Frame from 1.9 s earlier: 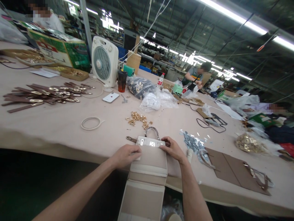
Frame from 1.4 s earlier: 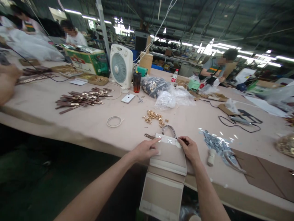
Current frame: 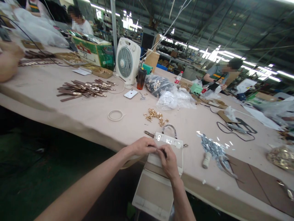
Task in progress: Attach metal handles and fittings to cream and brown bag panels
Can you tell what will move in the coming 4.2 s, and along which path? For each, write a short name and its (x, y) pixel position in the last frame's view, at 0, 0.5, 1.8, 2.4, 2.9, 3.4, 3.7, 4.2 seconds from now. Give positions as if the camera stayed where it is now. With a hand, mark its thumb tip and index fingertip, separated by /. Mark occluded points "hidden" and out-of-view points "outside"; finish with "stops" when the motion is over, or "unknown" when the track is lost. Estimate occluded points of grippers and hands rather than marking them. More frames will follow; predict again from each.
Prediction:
cream bag panel with handle and metal fittings: (159, 170) (159, 169) (164, 164) (163, 163) (162, 166) (160, 167) (159, 167) (157, 163)
left hand: (157, 151)/(158, 152) (156, 149)/(156, 151) (159, 147)/(158, 151) (160, 145)/(159, 149) (156, 150)/(161, 137) (154, 150)/(160, 140) (157, 148)/(158, 149) (154, 140)/(154, 144)
right hand: (160, 151)/(158, 152) (159, 150)/(158, 152) (171, 138)/(169, 140) (170, 137)/(168, 136) (172, 139)/(171, 136) (157, 148)/(153, 146) (159, 148)/(157, 149) (158, 147)/(155, 148)

